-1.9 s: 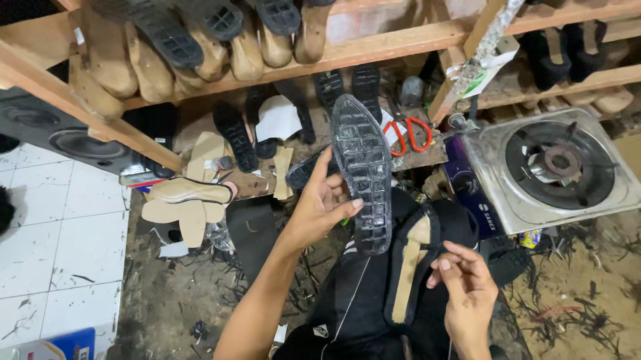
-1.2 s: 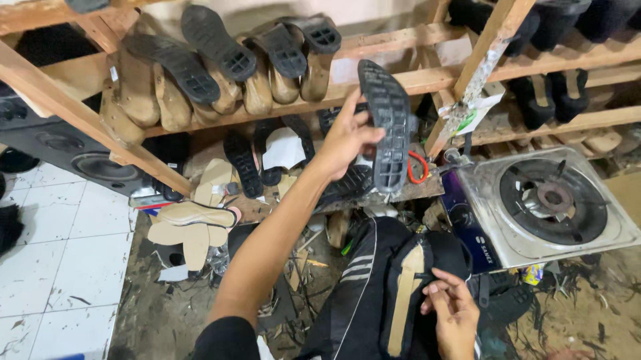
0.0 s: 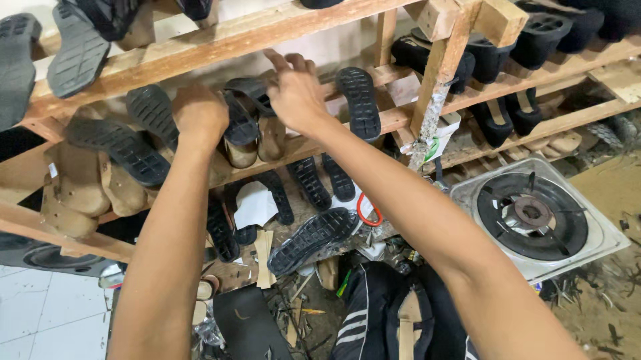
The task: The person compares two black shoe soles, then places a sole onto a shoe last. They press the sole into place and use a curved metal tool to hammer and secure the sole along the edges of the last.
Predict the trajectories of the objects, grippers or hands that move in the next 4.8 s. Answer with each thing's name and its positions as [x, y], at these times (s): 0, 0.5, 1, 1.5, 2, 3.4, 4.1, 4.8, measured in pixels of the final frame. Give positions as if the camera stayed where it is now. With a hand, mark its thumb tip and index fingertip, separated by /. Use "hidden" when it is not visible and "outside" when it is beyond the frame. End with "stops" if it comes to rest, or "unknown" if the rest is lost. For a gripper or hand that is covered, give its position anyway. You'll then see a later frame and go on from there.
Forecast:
black rubber sole: [236, 118] [256, 126] [357, 259] [370, 281] [369, 266] [370, 274] [362, 269] [355, 272]
black rubber sole: [255, 92] [314, 108] [421, 237] [444, 270] [442, 271] [426, 292] [411, 267] [400, 287]
left hand: [225, 81]/[207, 88] [237, 104]/[233, 96] [359, 278]/[346, 234] [334, 271]/[350, 233] [346, 293]/[352, 241] [360, 289]/[356, 243] [358, 285]/[353, 243] [354, 286]/[351, 247]
right hand: [258, 72]/[254, 26] [307, 110]/[324, 55] [429, 298]/[418, 236] [461, 297]/[436, 264] [464, 301]/[437, 269] [470, 294]/[420, 273] [429, 303]/[406, 278] [419, 280]/[396, 245]

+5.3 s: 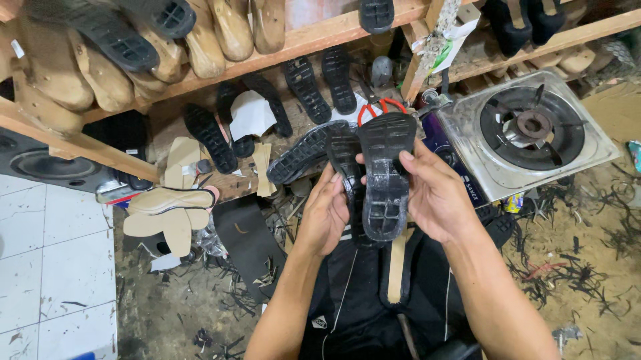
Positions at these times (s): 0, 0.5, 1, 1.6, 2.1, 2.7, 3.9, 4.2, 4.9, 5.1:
black rubber sole: [377, 13] [377, 13] outside outside stops
black rubber sole: [387, 175] [341, 136] outside [330, 9] stops
black rubber sole: [105, 32] [105, 32] [105, 32] [105, 28] [184, 144] [339, 181] [368, 162] [360, 192] [364, 184] [367, 187]
black rubber sole: [162, 14] [162, 14] [162, 14] [162, 14] outside [435, 161] [408, 206] [422, 194] [436, 196] [436, 196]
left hand: [338, 176]/[348, 150] [336, 132]/[333, 111] outside outside [184, 153]/[149, 122] [337, 185]/[343, 157] [379, 198]/[377, 166] [354, 200]/[344, 166] [372, 212]/[360, 167] [374, 213]/[361, 167]
right hand: [404, 155]/[381, 134] [372, 99]/[370, 76] [379, 26]/outside [323, 65]/[317, 41] [162, 15]/outside [432, 201]/[416, 166] [419, 226]/[421, 179] [427, 228]/[430, 182] [439, 233]/[442, 187] [438, 233]/[443, 185]

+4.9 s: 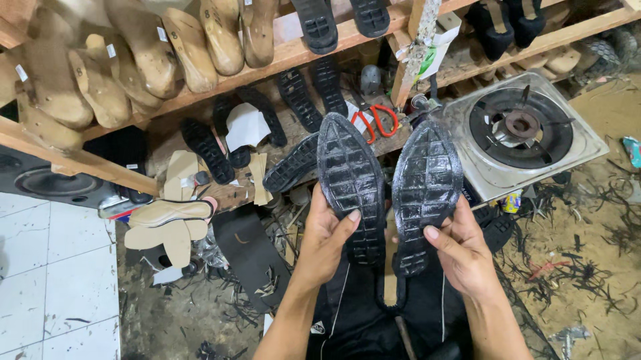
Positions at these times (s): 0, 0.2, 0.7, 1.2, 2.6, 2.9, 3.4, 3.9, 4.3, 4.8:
black rubber sole: [353, 186] [355, 189] [358, 200] [354, 210] hidden hidden hidden hidden hidden hidden
black rubber sole: [425, 195] [425, 195] [410, 206] [398, 202] [305, 13] stops
black rubber sole: [207, 151] [207, 151] [207, 151] [207, 151] [207, 151] [207, 151] [199, 145] [262, 193] [411, 214] [460, 213]
left hand: [360, 212]/[347, 170] [362, 213]/[348, 169] [359, 213]/[352, 174] [354, 210]/[351, 176] [313, 122]/[299, 99] [213, 137]/[200, 130] [218, 142]/[176, 146] [268, 195]/[263, 183] [228, 142]/[233, 136] [230, 123]/[224, 118]
right hand: [426, 231]/[428, 185] [425, 230]/[429, 184] [423, 222]/[417, 179] [415, 190]/[403, 163] [449, 227]/[460, 209] [449, 226]/[457, 210] [438, 221]/[447, 205] [403, 230]/[402, 210] [430, 218]/[437, 178] [475, 232]/[474, 195]

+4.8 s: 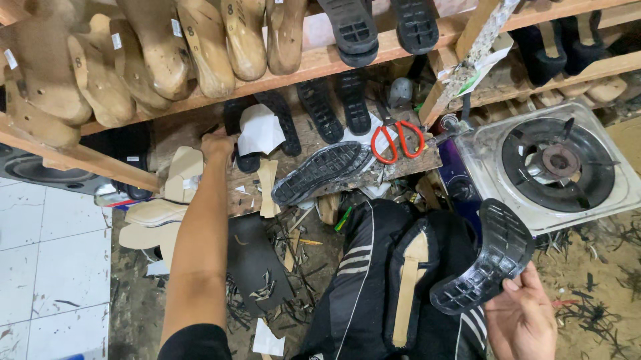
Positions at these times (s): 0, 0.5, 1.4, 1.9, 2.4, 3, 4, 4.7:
black rubber sole: [493, 258] [504, 262] [468, 265] [465, 264] [458, 261] [359, 186] [326, 125] [326, 125]
black rubber sole: [238, 135] [187, 155] [377, 235] [378, 236] [369, 228] [305, 271] [512, 273] [428, 274]
shoe last with black upper: [409, 285] [409, 285] [409, 285] [409, 285] [409, 285] [409, 285] [413, 284] [374, 242]
left hand: [245, 124]/[238, 116] [185, 146]/[168, 131] [367, 249]/[350, 193] [365, 236]/[352, 186] [356, 222]/[343, 181] [293, 263]/[285, 238] [430, 253]/[415, 233] [383, 232]/[376, 184]
right hand: [509, 283]/[510, 239] [522, 282]/[524, 238] [483, 291]/[483, 241] [482, 290]/[480, 238] [479, 287]/[477, 238] [381, 176]/[375, 152] [518, 293]/[529, 266] [434, 274]/[430, 254]

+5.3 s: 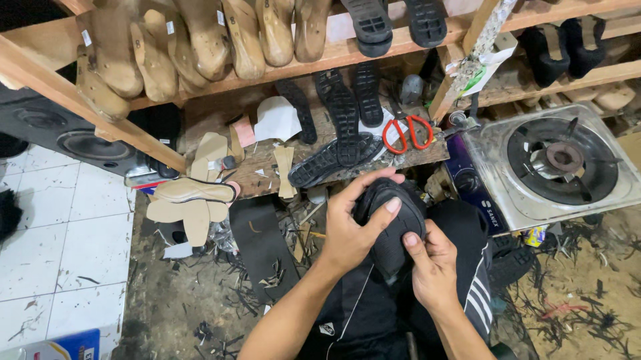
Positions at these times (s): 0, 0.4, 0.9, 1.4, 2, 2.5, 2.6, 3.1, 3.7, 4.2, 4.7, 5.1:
black rubber sole: [392, 228] [391, 229] [393, 232] [386, 236] [359, 227] [355, 224] [354, 222] [351, 217] [367, 199] [359, 207] [390, 238] [434, 262]
shoe last with black upper: [379, 215] [377, 216] [380, 220] [380, 229] [367, 224] [366, 220] [365, 219] [363, 212] [370, 203] [364, 208] [397, 231] [436, 248]
left hand: [394, 204]/[393, 171] [392, 203]/[392, 176] [398, 206]/[396, 182] [388, 209]/[392, 187] [345, 186]/[356, 174] [338, 182]/[350, 174] [339, 181]/[349, 170] [348, 198]/[344, 175] [360, 164]/[357, 160] [360, 195]/[348, 167] [381, 216]/[363, 176] [408, 250]/[383, 226]
right hand: [407, 236]/[403, 230] [408, 237]/[402, 231] [409, 239]/[405, 239] [400, 243]/[398, 245] [373, 249]/[377, 261] [365, 238]/[374, 253] [364, 235]/[381, 255] [363, 238]/[387, 258] [377, 198]/[369, 209] [367, 211]/[384, 232] [404, 260]/[394, 248] [469, 294]/[488, 253]

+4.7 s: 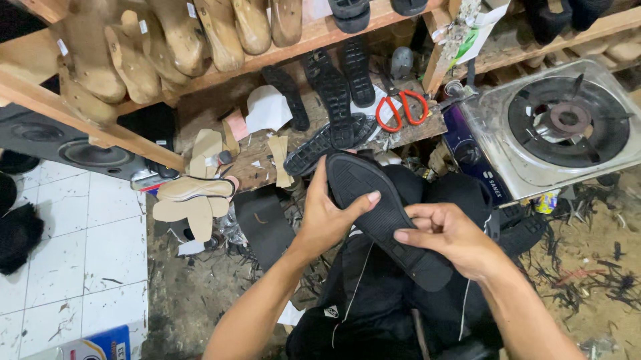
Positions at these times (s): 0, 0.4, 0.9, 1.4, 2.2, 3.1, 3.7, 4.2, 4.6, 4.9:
black rubber sole: [386, 218] [434, 238] [427, 311] [430, 297] [433, 290] [425, 305] [453, 247] [436, 264] [436, 266] [412, 258]
shoe last with black upper: [393, 210] [437, 224] [424, 298] [429, 288] [433, 284] [426, 299] [452, 222] [435, 236] [434, 236] [413, 231]
left hand: [374, 197]/[353, 157] [405, 228]/[379, 207] [408, 333]/[390, 313] [424, 290]/[417, 268] [426, 284]/[415, 259] [443, 292]/[436, 242] [475, 258]/[471, 200] [459, 279]/[462, 236] [466, 275]/[458, 244] [419, 255]/[412, 224]
right hand: [402, 239]/[393, 228] [471, 268]/[490, 225] [437, 298]/[460, 261] [442, 296]/[457, 266] [442, 296]/[459, 267] [439, 310]/[449, 227] [459, 255]/[491, 236] [449, 267]/[471, 255] [451, 276]/[472, 259] [410, 264]/[461, 219]

